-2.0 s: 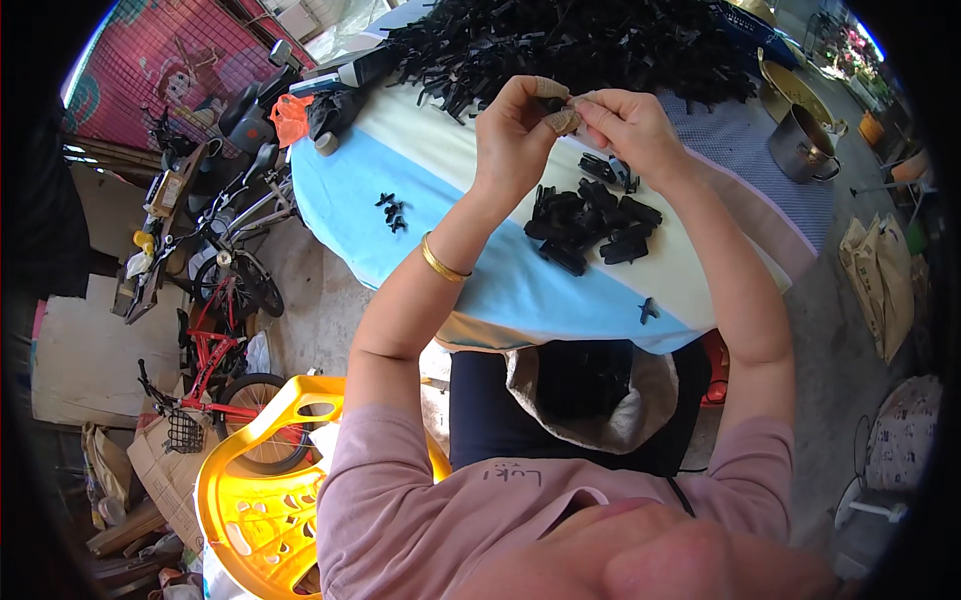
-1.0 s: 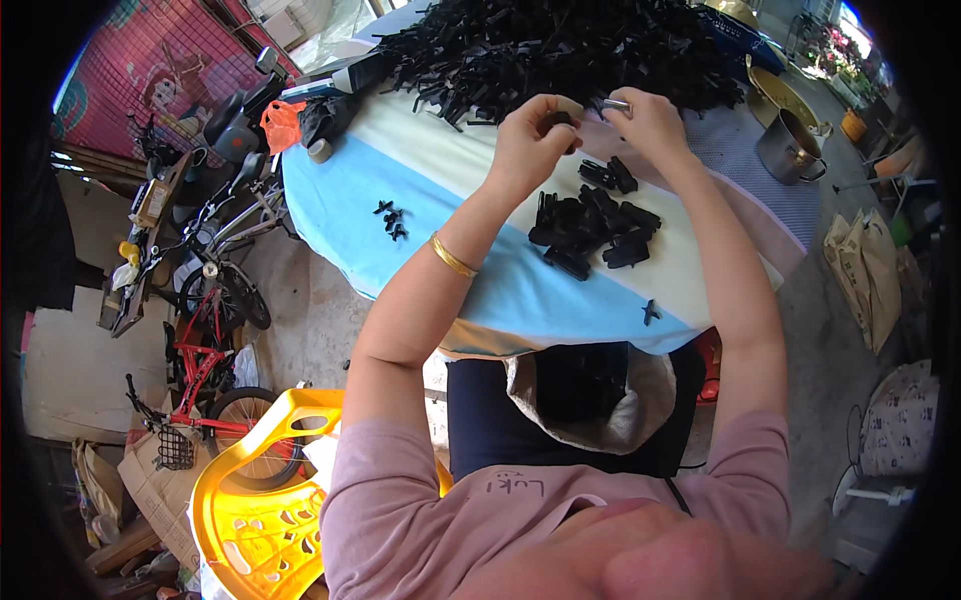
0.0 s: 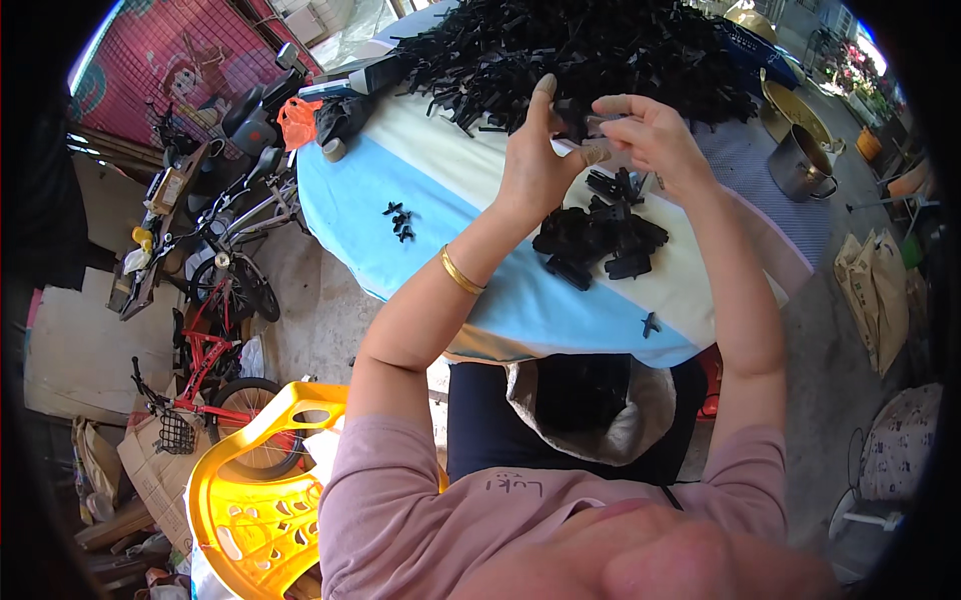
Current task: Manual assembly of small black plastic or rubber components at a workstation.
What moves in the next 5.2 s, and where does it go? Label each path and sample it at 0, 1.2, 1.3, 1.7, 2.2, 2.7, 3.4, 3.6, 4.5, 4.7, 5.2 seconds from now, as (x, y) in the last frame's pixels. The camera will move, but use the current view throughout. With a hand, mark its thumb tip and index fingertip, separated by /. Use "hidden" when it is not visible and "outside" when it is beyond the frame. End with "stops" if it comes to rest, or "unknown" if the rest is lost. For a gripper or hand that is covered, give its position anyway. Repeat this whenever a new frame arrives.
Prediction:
small metal hand tool: (604, 118) (589, 121) (588, 121) (601, 108) (601, 121) (599, 115) (591, 118) (586, 126) (588, 124) (603, 121) (685, 117)
black plastic clip piece: (572, 120) (564, 122) (563, 122) (567, 121) (594, 150) (580, 122) (575, 121) (576, 116) (563, 126) (579, 125) (615, 210)
left hand: (595, 146)/(550, 78) (586, 136)/(587, 110) (585, 135)/(586, 110) (582, 141)/(564, 88) (585, 182)/(593, 106) (582, 138)/(577, 122) (583, 136)/(576, 109) (576, 130)/(573, 109) (580, 137)/(574, 113) (589, 144)/(583, 120) (635, 224)/(645, 205)
right hand: (608, 127)/(598, 112) (591, 128)/(582, 135) (590, 129)/(581, 136) (585, 128)/(587, 111) (601, 134)/(588, 127) (608, 115)/(598, 117) (602, 118)/(596, 124) (596, 123)/(592, 128) (593, 127)/(593, 135) (614, 115)/(617, 122) (685, 121)/(698, 118)

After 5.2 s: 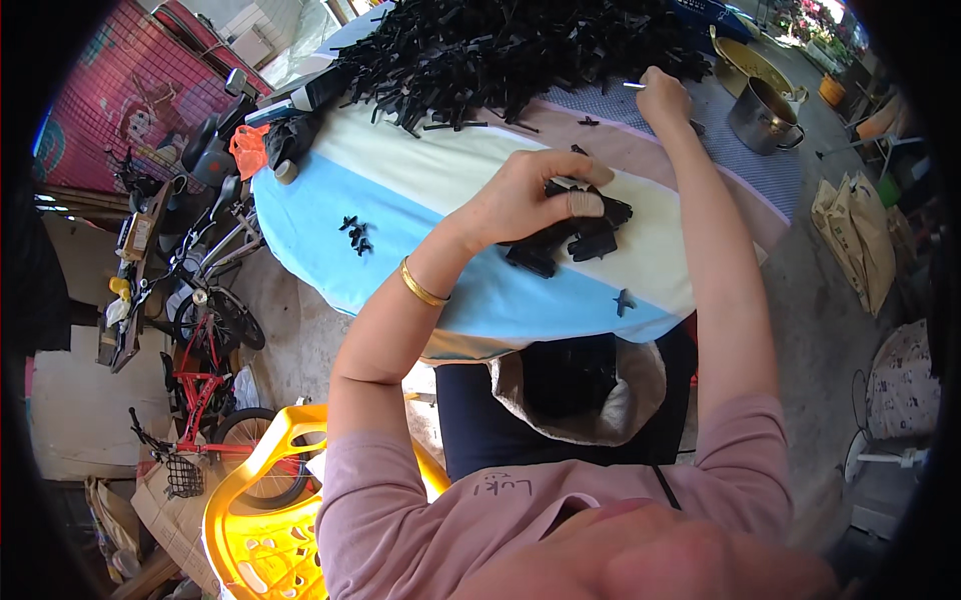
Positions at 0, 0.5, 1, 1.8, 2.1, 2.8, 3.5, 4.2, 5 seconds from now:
small metal hand tool: (634, 85) (593, 78) (544, 97) (541, 95) (548, 96) (526, 103) (525, 107) (521, 97) (527, 108)
left hand: (590, 202)/(599, 181) (520, 113)/(499, 92) (500, 106)/(445, 58) (516, 130)/(511, 82) (532, 126)/(529, 93) (514, 115)/(506, 94) (488, 104)/(501, 82) (518, 117)/(505, 83) (527, 120)/(515, 104)
right hand: (634, 90)/(648, 85) (590, 82)/(591, 74) (540, 113)/(538, 104) (525, 115)/(534, 107) (529, 103)/(540, 103) (531, 110)/(523, 111) (530, 112)/(531, 101) (532, 102)/(525, 108) (530, 111)/(523, 122)

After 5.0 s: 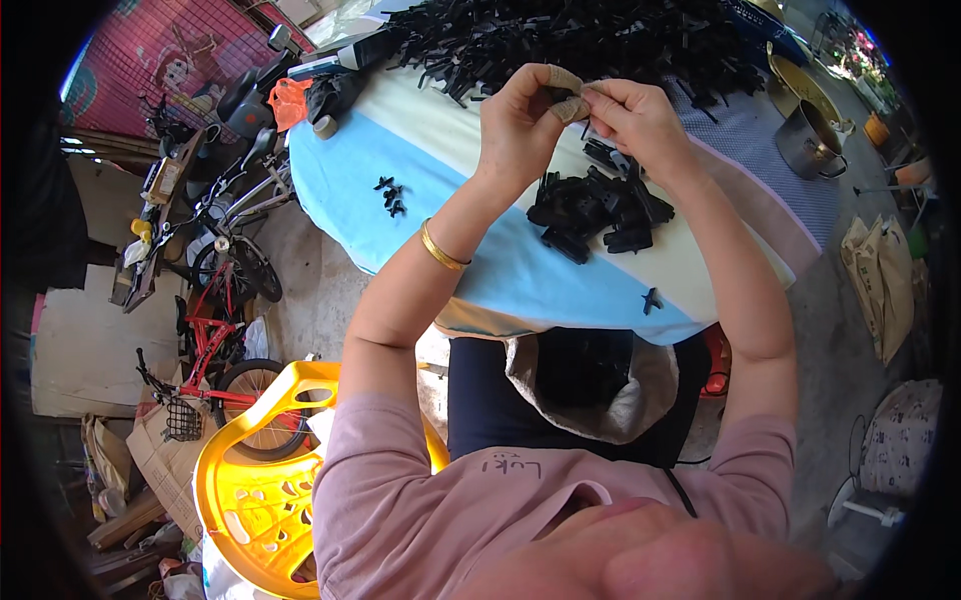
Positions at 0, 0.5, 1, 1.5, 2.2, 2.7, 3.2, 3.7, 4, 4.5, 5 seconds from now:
small metal hand tool: (583, 91) (618, 116) (630, 87) hidden hidden (577, 82) (584, 89) (592, 96) (609, 83) (590, 88) (580, 92)
black plastic clip piece: (559, 96) (580, 100) (600, 158) hidden hidden hidden hidden hidden hidden hidden hidden
black plastic clip piece: hidden hidden hidden (568, 91) (560, 87) (554, 85) (563, 93) (575, 98) (595, 110) (573, 87) (567, 87)
left hand: (581, 103)/(572, 85) (563, 107)/(573, 80) (590, 170)/(609, 148) (583, 114)/(574, 74) (580, 109)/(570, 57) (575, 97)/(564, 67) (574, 99)/(572, 81) (591, 139)/(583, 77) (576, 137)/(582, 76) (572, 104)/(564, 89) (574, 101)/(566, 71)
right hand: (585, 95)/(577, 105) (637, 159)/(630, 140) (622, 101)/(621, 87) (584, 112)/(579, 105) (576, 118)/(583, 110) (600, 79)/(590, 78) (587, 93)/(581, 106) (578, 115)/(586, 98) (599, 93)/(588, 85) (603, 82)/(594, 89) (590, 89)/(586, 90)

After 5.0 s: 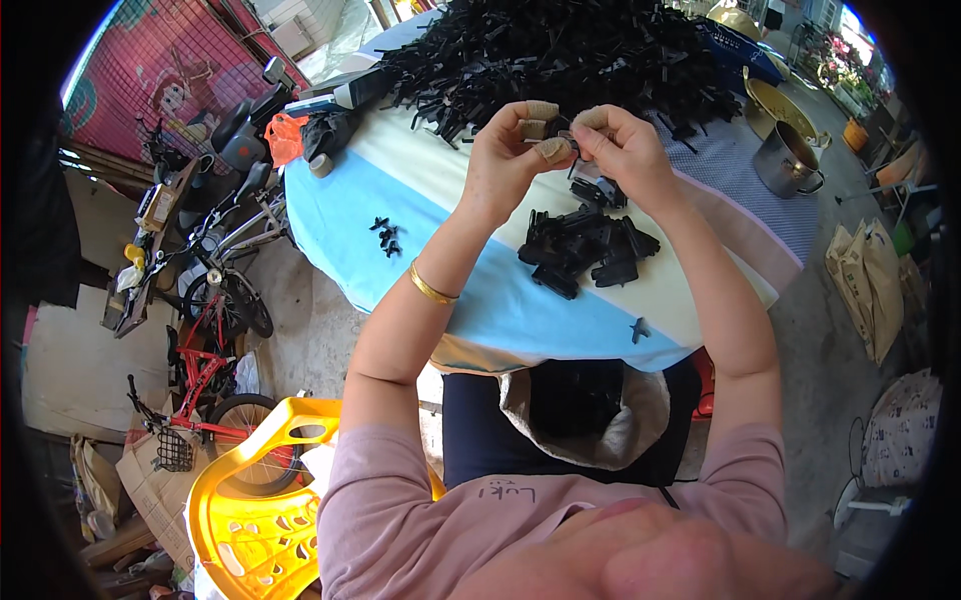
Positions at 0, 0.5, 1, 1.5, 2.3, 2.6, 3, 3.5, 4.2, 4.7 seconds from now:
small metal hand tool: (568, 133) (588, 144) (603, 152) (592, 143) (566, 123) (564, 131) (573, 128) (586, 124) (568, 132) (585, 143)
black plastic clip piece: (556, 129) (548, 138) (600, 193) hidden hidden hidden hidden hidden hidden hidden
black plastic clip piece: hidden hidden hidden (552, 125) (550, 130) (548, 132) (547, 137) (577, 152) (554, 129) (555, 128)
left hand: (563, 143)/(555, 113) (560, 145)/(555, 124) (597, 211)/(610, 190) (541, 124)/(552, 108) (566, 146)/(556, 115) (562, 144)/(559, 121) (564, 152)/(551, 115) (558, 183)/(565, 115) (558, 141)/(548, 133) (559, 140)/(555, 120)
right hand: (578, 130)/(573, 131) (573, 137)/(571, 144) (608, 149)/(609, 136) (570, 151)/(569, 142) (575, 135)/(567, 139) (572, 138)/(563, 142) (571, 135)/(568, 135) (580, 136)/(573, 129) (581, 132)/(576, 137) (576, 139)/(572, 145)

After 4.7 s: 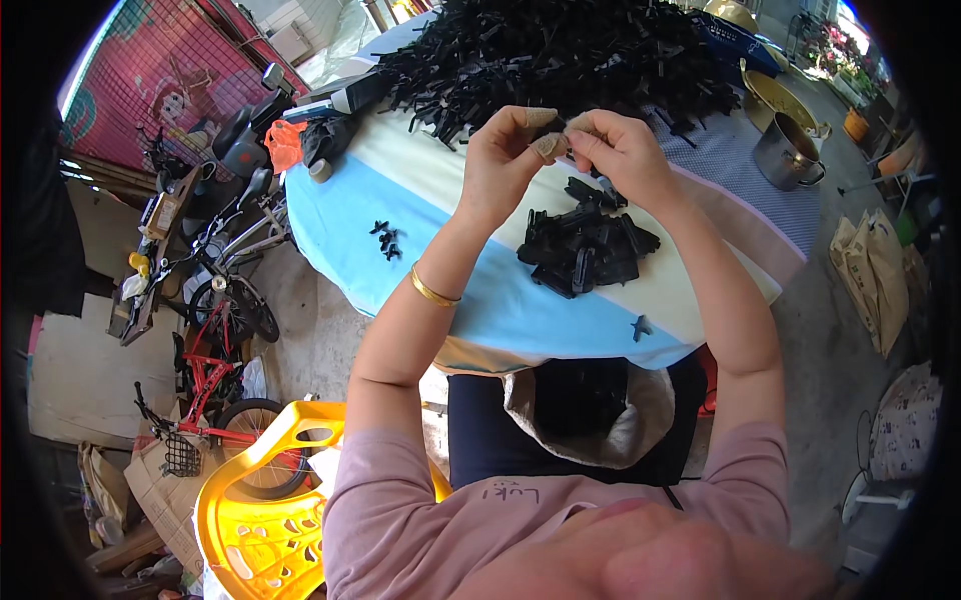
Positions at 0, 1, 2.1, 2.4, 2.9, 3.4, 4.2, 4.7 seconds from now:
small metal hand tool: (581, 141) (605, 156) (564, 132) (565, 133) (569, 135) (587, 117) (560, 135) (603, 133)
black plastic clip piece: (550, 127) (584, 178) hidden hidden hidden hidden hidden hidden
black plastic clip piece: hidden hidden (544, 134) (541, 135) (548, 144) (571, 147) (553, 124) (543, 134)
left hand: (554, 139)/(550, 119) (587, 192)/(592, 184) (562, 148)/(558, 121) (560, 147)/(556, 124) (567, 164)/(543, 107) (554, 160)/(560, 117) (558, 142)/(548, 122) (553, 145)/(547, 129)
right hand: (572, 138)/(568, 144) (620, 163)/(603, 146) (569, 132)/(564, 143) (566, 136)/(562, 153) (557, 151)/(564, 134) (577, 126)/(567, 119) (568, 133)/(567, 134) (565, 137)/(568, 147)

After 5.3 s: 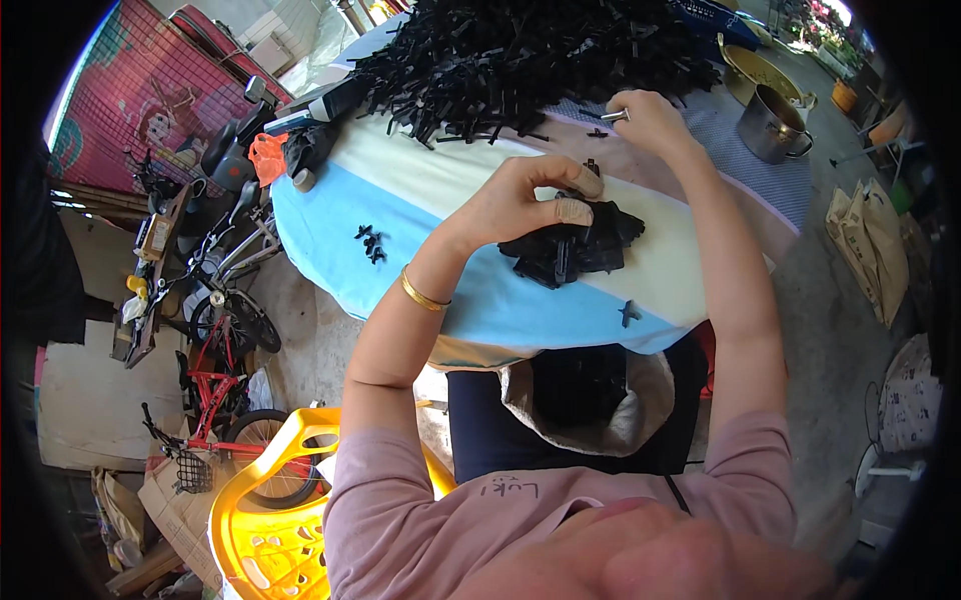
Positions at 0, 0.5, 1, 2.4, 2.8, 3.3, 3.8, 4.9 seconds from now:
small metal hand tool: (614, 115) (567, 113) (540, 113) (551, 117) (529, 113) (583, 94) (626, 81) (544, 118)
black plastic clip piece: hidden (541, 98) (510, 109) (542, 142) (513, 121) (509, 128) (523, 139) (523, 116)
left hand: (585, 213)/(591, 188) (523, 123)/(520, 99) (518, 125)/(501, 95) (545, 145)/(550, 111) (532, 136)/(518, 106) (528, 135)/(517, 118) (523, 129)/(529, 109) (542, 141)/(520, 92)
right hand: (621, 118)/(620, 108) (565, 128)/(569, 122) (548, 119)/(547, 122) (536, 134)/(546, 120) (539, 120)/(535, 130) (535, 124)/(527, 134) (601, 78)/(605, 79) (536, 127)/(537, 139)

